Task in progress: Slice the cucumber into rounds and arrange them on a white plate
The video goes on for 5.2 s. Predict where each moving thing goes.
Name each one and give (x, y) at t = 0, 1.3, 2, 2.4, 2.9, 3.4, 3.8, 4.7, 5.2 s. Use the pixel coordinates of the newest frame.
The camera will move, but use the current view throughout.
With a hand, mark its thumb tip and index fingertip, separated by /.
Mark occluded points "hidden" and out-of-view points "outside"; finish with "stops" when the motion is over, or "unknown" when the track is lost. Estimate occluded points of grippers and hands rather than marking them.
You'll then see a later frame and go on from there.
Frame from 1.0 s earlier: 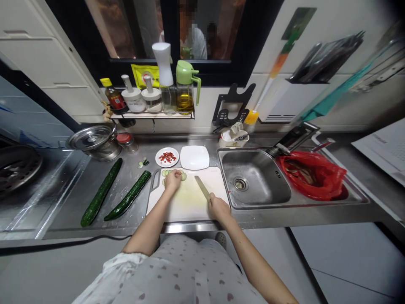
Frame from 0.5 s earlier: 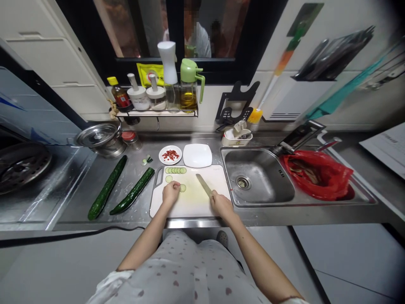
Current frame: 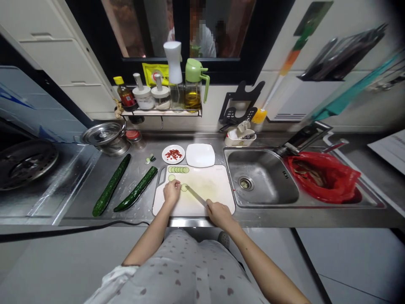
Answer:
kitchen knife: (199, 198) (197, 199) (194, 197) (194, 196) (195, 196) (194, 195) (195, 195) (208, 189) (207, 189)
cucumber slice: (184, 187) (185, 187) (184, 187) (184, 187) (184, 187) (184, 187) (184, 188) (185, 187) (172, 181)
left hand: (179, 185)/(180, 184) (179, 185)/(180, 184) (179, 185)/(180, 184) (179, 185)/(180, 183) (180, 185)/(180, 183) (179, 185)/(180, 183) (179, 185)/(179, 183) (181, 185)/(181, 185) (167, 181)/(169, 180)
right hand: (209, 206)/(209, 207) (210, 211)/(205, 207) (206, 207)/(202, 204) (206, 207)/(201, 203) (206, 205)/(201, 202) (205, 205)/(201, 203) (206, 204)/(202, 202) (215, 200)/(215, 200) (214, 200)/(214, 200)

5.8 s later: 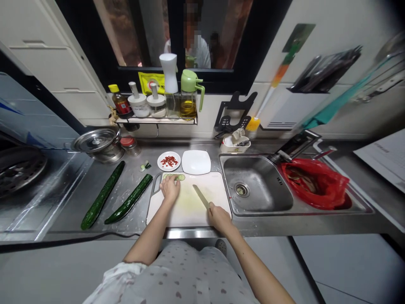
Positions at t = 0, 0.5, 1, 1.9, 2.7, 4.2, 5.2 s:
kitchen knife: (202, 198) (203, 198) (203, 198) (194, 206) (194, 204) stops
cucumber slice: hidden (182, 177) (182, 190) (183, 194) stops
left hand: (177, 180)/(177, 177) (180, 177)/(181, 175) (179, 190)/(178, 189) (177, 193)/(179, 194) stops
right hand: (211, 210)/(210, 209) (211, 209)/(210, 210) (211, 210)/(210, 209) (204, 215)/(204, 214) (208, 215)/(203, 212) (207, 216)/(203, 214) (205, 210)/(200, 208)

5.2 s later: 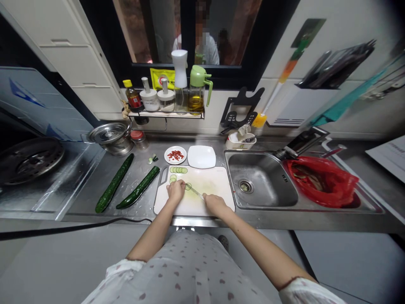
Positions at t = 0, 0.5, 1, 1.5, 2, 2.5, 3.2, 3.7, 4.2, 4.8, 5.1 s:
kitchen knife: (198, 193) (198, 192) (201, 192) (207, 188) stops
cucumber slice: (188, 187) (188, 186) (188, 186) (189, 185) (189, 186) (173, 182) (173, 182) hidden hidden hidden hidden
cucumber slice: hidden hidden (185, 170) (185, 170) (185, 170) (185, 170) (185, 170) (185, 170) (185, 170) (185, 173) (187, 184)
left hand: (183, 185)/(185, 185) (183, 185)/(185, 185) (183, 185)/(185, 185) (187, 184)/(185, 182) (186, 186)/(186, 186) (171, 183)/(170, 182) (169, 184)/(170, 182) (173, 178)/(173, 176) (184, 171)/(183, 168) (181, 173)/(183, 172) (184, 183)/(184, 182)
right hand: (210, 201)/(205, 199) (211, 198)/(206, 197) (211, 200)/(210, 200) stops

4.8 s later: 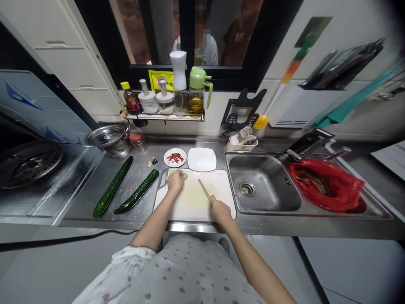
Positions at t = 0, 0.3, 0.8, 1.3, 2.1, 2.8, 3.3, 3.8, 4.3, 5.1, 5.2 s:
kitchen knife: (206, 192) (206, 191) (206, 192) (199, 201) (197, 201) (196, 198) (194, 198) (196, 196) (195, 195) (210, 192) (209, 191)
cucumber slice: (185, 177) (187, 188) stops
left hand: (181, 176)/(183, 175) (184, 187)/(184, 185) (182, 187)/(183, 187) (182, 185)/(183, 187) (182, 185)/(183, 186) (182, 185)/(183, 185) (182, 185)/(183, 186) (182, 185)/(183, 185) (182, 185)/(183, 185) stops
right hand: (214, 205)/(211, 202) (215, 206)/(211, 202) (214, 203)/(213, 202) (208, 210)/(207, 211) (210, 213)/(205, 209) (207, 209)/(202, 206) (206, 208)/(201, 206) (207, 204)/(203, 202) (207, 204)/(203, 202) (216, 202)/(216, 201) (216, 202)/(216, 201)

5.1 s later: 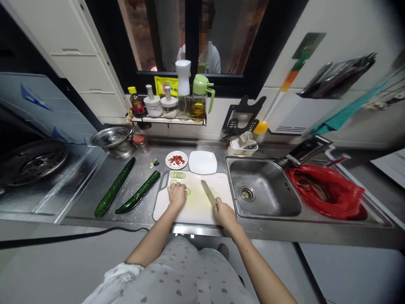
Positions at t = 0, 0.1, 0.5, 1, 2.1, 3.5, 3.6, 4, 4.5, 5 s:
kitchen knife: (209, 194) (209, 193) (207, 193) (207, 193) (206, 194) (195, 201) (195, 202) (195, 201) stops
cucumber slice: (187, 192) (187, 192) (181, 196) (172, 192) hidden hidden hidden hidden hidden hidden
cucumber slice: (183, 176) (183, 176) (183, 176) (183, 176) (183, 175) (186, 192) stops
left hand: (185, 189)/(186, 189) (185, 189)/(186, 189) (178, 196)/(178, 195) (168, 191)/(169, 190) (181, 176)/(181, 173) (182, 187)/(182, 187) stops
right hand: (216, 205)/(216, 203) (216, 205)/(216, 203) (213, 203)/(214, 203) (212, 204)/(212, 203) (214, 206)/(212, 203) (205, 212)/(203, 211) (204, 212)/(203, 211) (204, 212)/(202, 210) (206, 212)/(201, 209) (205, 211)/(200, 207)

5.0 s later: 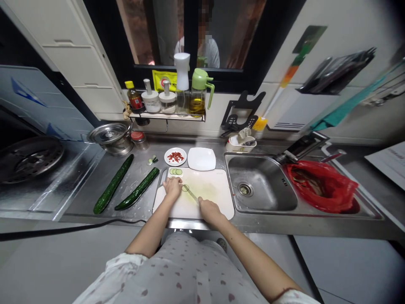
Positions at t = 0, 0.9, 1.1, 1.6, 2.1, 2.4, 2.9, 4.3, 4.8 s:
kitchen knife: (193, 195) (194, 197) (195, 197) (193, 195) (194, 193) (196, 194) (201, 190) stops
cucumber slice: (185, 187) (186, 188) (186, 188) (186, 188) (185, 188) (185, 188) (186, 188) (172, 186) hidden
left hand: (181, 184)/(181, 183) (181, 184)/(181, 183) (181, 183)/(181, 183) (182, 183)/(181, 183) (182, 184)/(181, 183) (181, 184)/(182, 183) (185, 185)/(183, 183) (175, 184)/(173, 179) (178, 173)/(178, 171)
right hand: (205, 207)/(200, 203) (207, 209)/(202, 205) (206, 209)/(202, 205) (205, 206)/(200, 202) (206, 201)/(202, 200) (207, 202)/(204, 201) (208, 201)/(207, 199) stops

